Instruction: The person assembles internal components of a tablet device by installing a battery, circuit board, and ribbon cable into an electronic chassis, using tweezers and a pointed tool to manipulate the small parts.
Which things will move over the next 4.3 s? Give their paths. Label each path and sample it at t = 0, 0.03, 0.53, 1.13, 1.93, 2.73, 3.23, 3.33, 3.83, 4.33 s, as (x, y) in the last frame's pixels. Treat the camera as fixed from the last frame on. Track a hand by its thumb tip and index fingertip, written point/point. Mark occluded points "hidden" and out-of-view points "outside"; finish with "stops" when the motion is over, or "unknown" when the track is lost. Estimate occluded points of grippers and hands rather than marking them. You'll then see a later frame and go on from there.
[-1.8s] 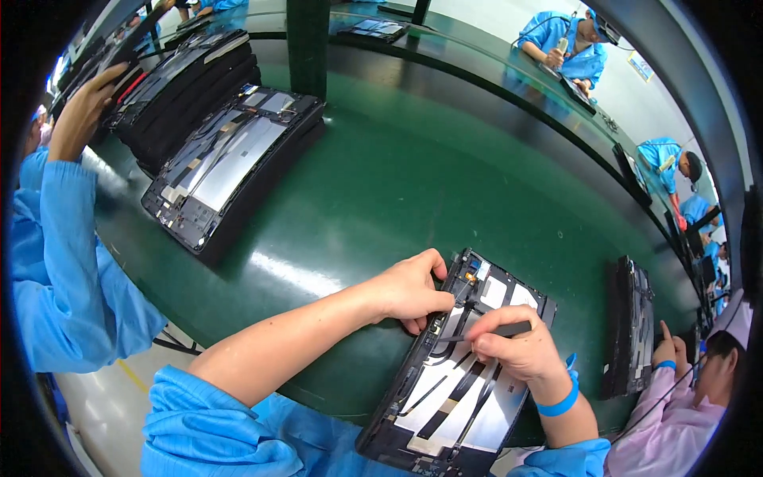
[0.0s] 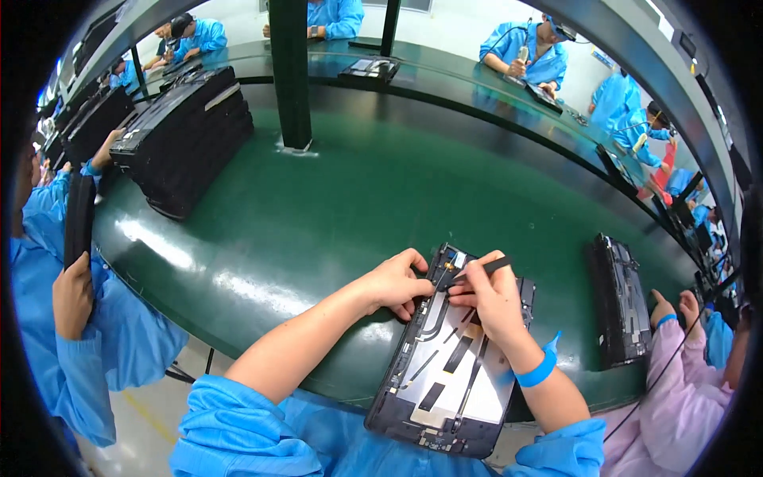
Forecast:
open tablet chassis: (455, 352) (456, 352) (464, 341) (467, 322) (473, 330) (470, 330) (254, 207) (254, 204) (260, 197) (260, 197)
black tweezers: (479, 271) (485, 268) (462, 265) (457, 274) (452, 269) hidden hidden hidden hidden (572, 402)
left hand: (435, 291)/(423, 273) (435, 291)/(423, 273) (434, 301)/(423, 282) (429, 323)/(433, 297) (420, 328)/(433, 300) (389, 451)/(402, 400) (211, 283)/(195, 235) (205, 275)/(190, 228) (374, 370)/(379, 342) (582, 330)/(575, 330)
right hand: (470, 264)/(470, 268) (480, 259)/(477, 265) (448, 279)/(452, 267) (446, 285)/(459, 284) (450, 291)/(452, 286) (525, 366)/(524, 375) (272, 257)/(298, 241) (267, 253)/(291, 235) (591, 258)/(585, 251) (567, 390)/(570, 381)

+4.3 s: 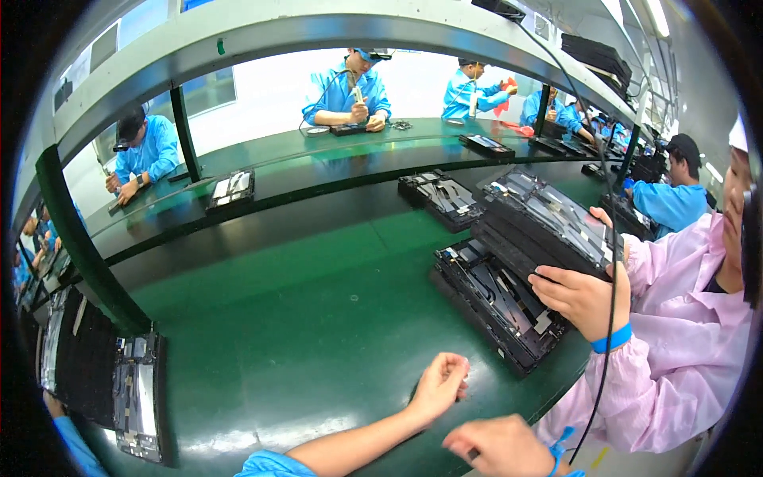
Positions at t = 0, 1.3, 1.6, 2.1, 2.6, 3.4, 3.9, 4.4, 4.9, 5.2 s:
open tablet chassis: (551, 218) (530, 257) (521, 259) (331, 439) (322, 442) (324, 450) (281, 459) (292, 453) (291, 449) (304, 448)
black tweezers: (473, 453) hidden hidden hidden hidden hidden hidden hidden (277, 378) (283, 386)
left hand: (464, 361)/(461, 362) (530, 256)/(505, 270) (481, 251)/(487, 253) (286, 473)/(273, 457) outside outside outside outside outside/(273, 465) (258, 430)/(258, 425)
right hand: (462, 445)/(455, 439) (569, 238)/(582, 257) (560, 223)/(560, 245) (394, 459)/(411, 445) (327, 353)/(339, 347) (336, 363)/(355, 353) (293, 412)/(283, 405) (282, 434)/(275, 432) (273, 391)/(270, 381) (280, 406)/(279, 395)

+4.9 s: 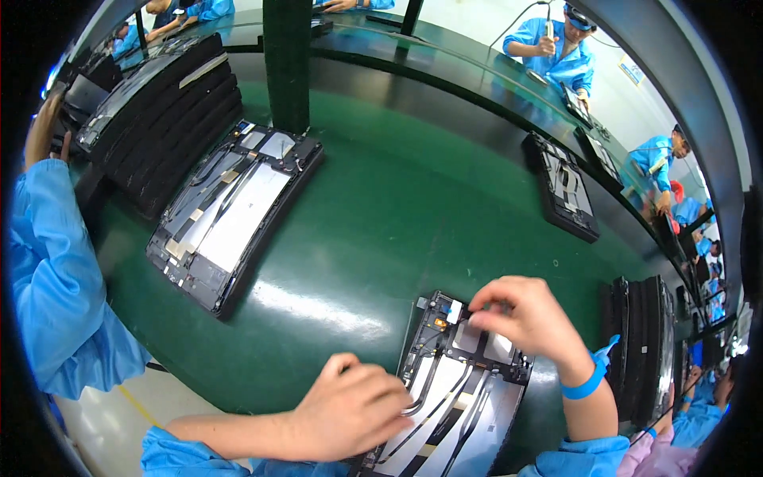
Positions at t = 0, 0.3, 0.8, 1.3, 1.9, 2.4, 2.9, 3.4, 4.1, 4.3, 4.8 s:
open tablet chassis: (453, 394) (451, 391) (456, 390) (457, 393) (456, 391) (454, 392) (455, 396) (464, 407) (467, 397) (467, 399) (468, 406)
black tweezers: (491, 309) (473, 313) (469, 335) (470, 335) (467, 334) (469, 342) (482, 345) (488, 347) (469, 376) stops
left hand: (408, 424)/(411, 400) (405, 343)/(402, 334) (411, 357)/(404, 340) (416, 360)/(404, 340) (411, 358)/(402, 339) (408, 362)/(403, 339) (411, 361)/(402, 341) (424, 359)/(415, 341) (423, 351)/(468, 300) (430, 348)/(471, 299) (430, 352)/(464, 300)
right hand: (475, 319)/(478, 305) (454, 332)/(458, 318) (461, 329)/(467, 322) (464, 328)/(468, 324) (460, 327)/(467, 324) (461, 337)/(467, 330) (459, 348)/(471, 345) (468, 360)/(482, 359) (455, 374)/(472, 375) stops

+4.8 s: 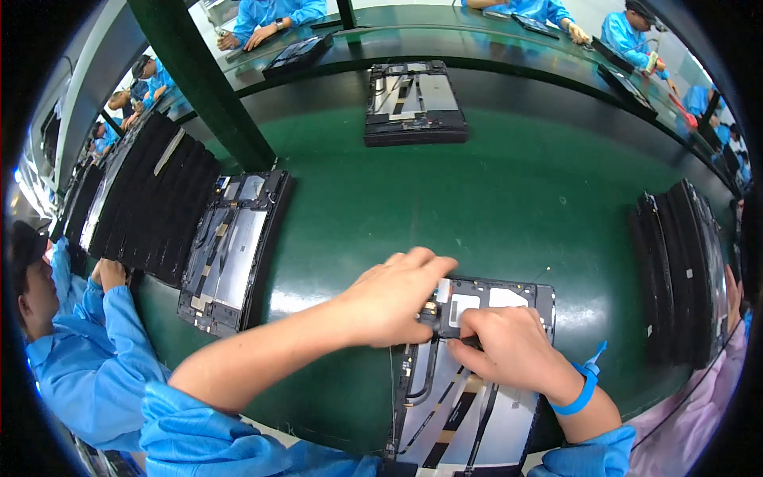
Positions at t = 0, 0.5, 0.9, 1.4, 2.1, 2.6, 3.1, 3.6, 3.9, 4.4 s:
open tablet chassis: (472, 379) (467, 386) (461, 390) (476, 394) (473, 370) (476, 379) (472, 379) (476, 382) (475, 377) (475, 376)
black tweezers: (470, 341) hidden hidden hidden (557, 330) (550, 320) (548, 311) (556, 307) (551, 308) (583, 318)
left hand: (418, 329)/(441, 268) (450, 391)/(439, 355) (494, 383)/(444, 357) (491, 364)/(478, 328) (493, 379)/(516, 351) (494, 374)/(520, 345) (501, 373)/(523, 343) (509, 380)/(521, 335) (512, 382)/(522, 335) (511, 385)/(526, 345)
right hand: (458, 348)/(471, 340) (500, 319)/(510, 314) (513, 319)/(517, 312) (530, 328)/(536, 323) (534, 347)/(546, 342) (542, 341)/(553, 338) (542, 336)/(554, 324) (541, 337)/(547, 321) (541, 337)/(548, 319) (545, 336)/(553, 336)

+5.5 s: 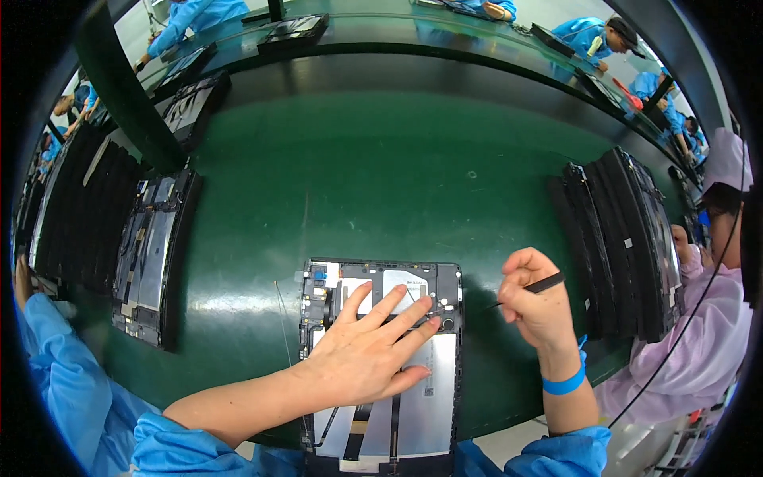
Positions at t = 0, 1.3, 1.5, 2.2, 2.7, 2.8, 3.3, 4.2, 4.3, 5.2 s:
open tablet chassis: (381, 365) (380, 365) (379, 363) (378, 368) (376, 364) (378, 364) (378, 366) (355, 391) (353, 390) (358, 386)
black tweezers: (531, 290) (491, 316) (488, 320) (484, 305) (470, 333) (459, 355) (482, 315) (294, 353) (291, 348) (329, 396)
left hand: (425, 370)/(428, 321) (421, 376)/(428, 325) (419, 375)/(426, 324) (418, 374)/(423, 322) (418, 375)/(423, 323) (418, 375)/(423, 324) (417, 372)/(423, 321) (322, 440)/(296, 415) (322, 439)/(298, 412) (323, 443)/(306, 424)
right hand: (501, 281)/(498, 281) (458, 320)/(462, 322) (449, 328)/(456, 326) (453, 308)/(459, 313) (436, 328)/(446, 328) (434, 333)/(443, 333) (443, 320)/(453, 325) (309, 375)/(297, 366) (311, 376)/(302, 364) (327, 414)/(328, 406)

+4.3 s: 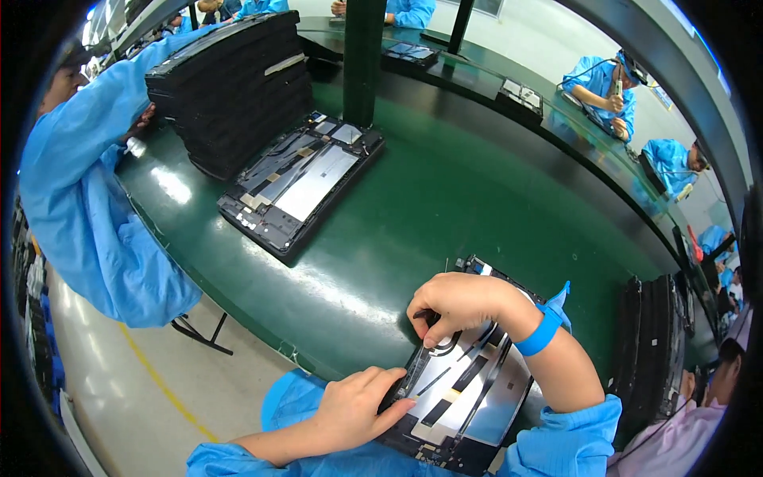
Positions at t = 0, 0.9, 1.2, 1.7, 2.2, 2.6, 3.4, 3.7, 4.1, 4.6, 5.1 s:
open tablet chassis: (467, 367) (475, 364) (475, 363) (474, 362) (477, 361) (477, 361) (480, 355) (477, 360) (479, 353) (477, 356) (472, 358)
black tweezers: (427, 316) (446, 366) (442, 355) (445, 329) (448, 330) (453, 327) (442, 335) (472, 308) (470, 283) (462, 277) (537, 259)
left hand: (412, 404)/(400, 373) (405, 409)/(406, 386) (405, 410)/(408, 387) (402, 414)/(412, 383) (415, 410)/(423, 363) (414, 407)/(425, 360) (414, 406)/(425, 362) (417, 408)/(419, 363) (425, 390)/(424, 364) (446, 313)/(438, 296) (445, 309)/(440, 294)
right hand: (433, 345)/(427, 333) (437, 380)/(437, 375) (430, 363)/(434, 356) (440, 348)/(442, 342) (442, 349)/(446, 344) (448, 348)/(447, 343) (439, 347)/(445, 339) (458, 319)/(464, 313) (461, 299)/(468, 294) (460, 301)/(463, 295) (512, 258)/(499, 255)

